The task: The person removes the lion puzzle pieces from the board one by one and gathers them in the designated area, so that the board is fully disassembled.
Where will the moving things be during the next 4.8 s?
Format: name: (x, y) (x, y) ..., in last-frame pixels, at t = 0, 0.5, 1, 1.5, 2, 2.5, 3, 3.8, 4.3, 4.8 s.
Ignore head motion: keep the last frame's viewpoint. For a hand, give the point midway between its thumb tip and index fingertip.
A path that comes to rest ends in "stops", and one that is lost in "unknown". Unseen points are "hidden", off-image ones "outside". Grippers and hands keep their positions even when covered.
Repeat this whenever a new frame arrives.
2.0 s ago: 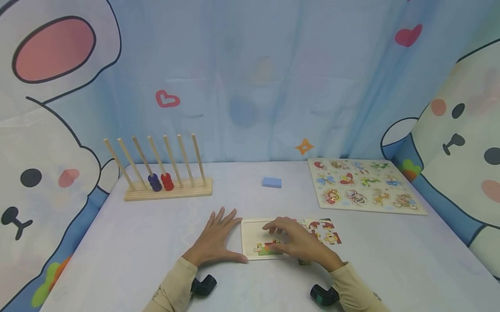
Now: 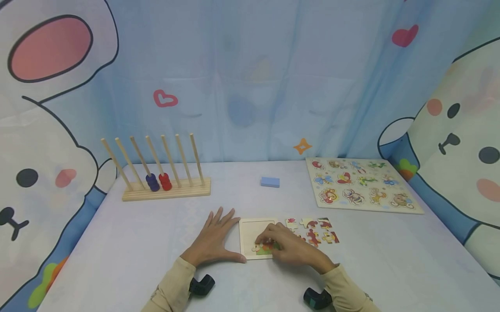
orange and green jigsaw edge piece: (260, 249) (261, 249) (261, 248) (260, 249) (260, 248) (259, 247) (258, 247) (260, 247) (260, 245) (267, 241)

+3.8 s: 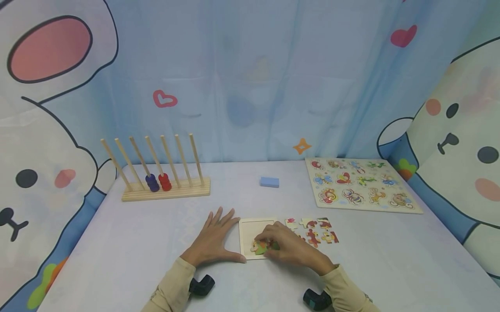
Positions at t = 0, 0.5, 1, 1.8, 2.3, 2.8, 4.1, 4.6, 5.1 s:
orange and green jigsaw edge piece: (259, 247) (260, 245) (267, 241) (283, 243) (296, 245) (309, 250) (321, 256) stops
right hand: (273, 244) (275, 240) (281, 238) (297, 240) (308, 243) (323, 247) (334, 253) (335, 253) (331, 244)

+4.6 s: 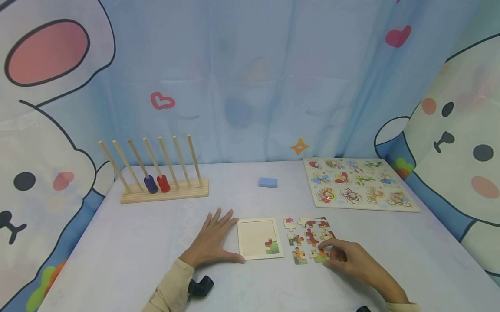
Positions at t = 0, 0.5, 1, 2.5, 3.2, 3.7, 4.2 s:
right hand: (333, 252) (330, 243) (296, 237) (284, 244) stops

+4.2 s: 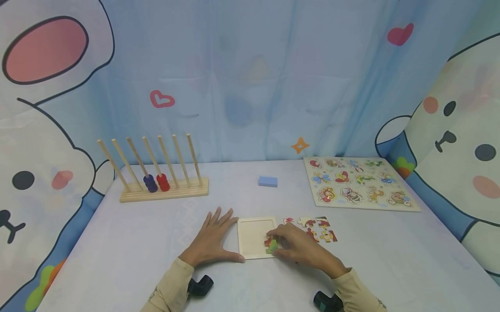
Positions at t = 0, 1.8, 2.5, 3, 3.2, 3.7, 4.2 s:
green and brown jigsaw corner piece: (272, 245) (301, 247) (317, 246) (329, 248) (333, 249) (340, 252) (339, 252)
right hand: (283, 242) (310, 244) (325, 241) (337, 244) (342, 246) (348, 248) (348, 247)

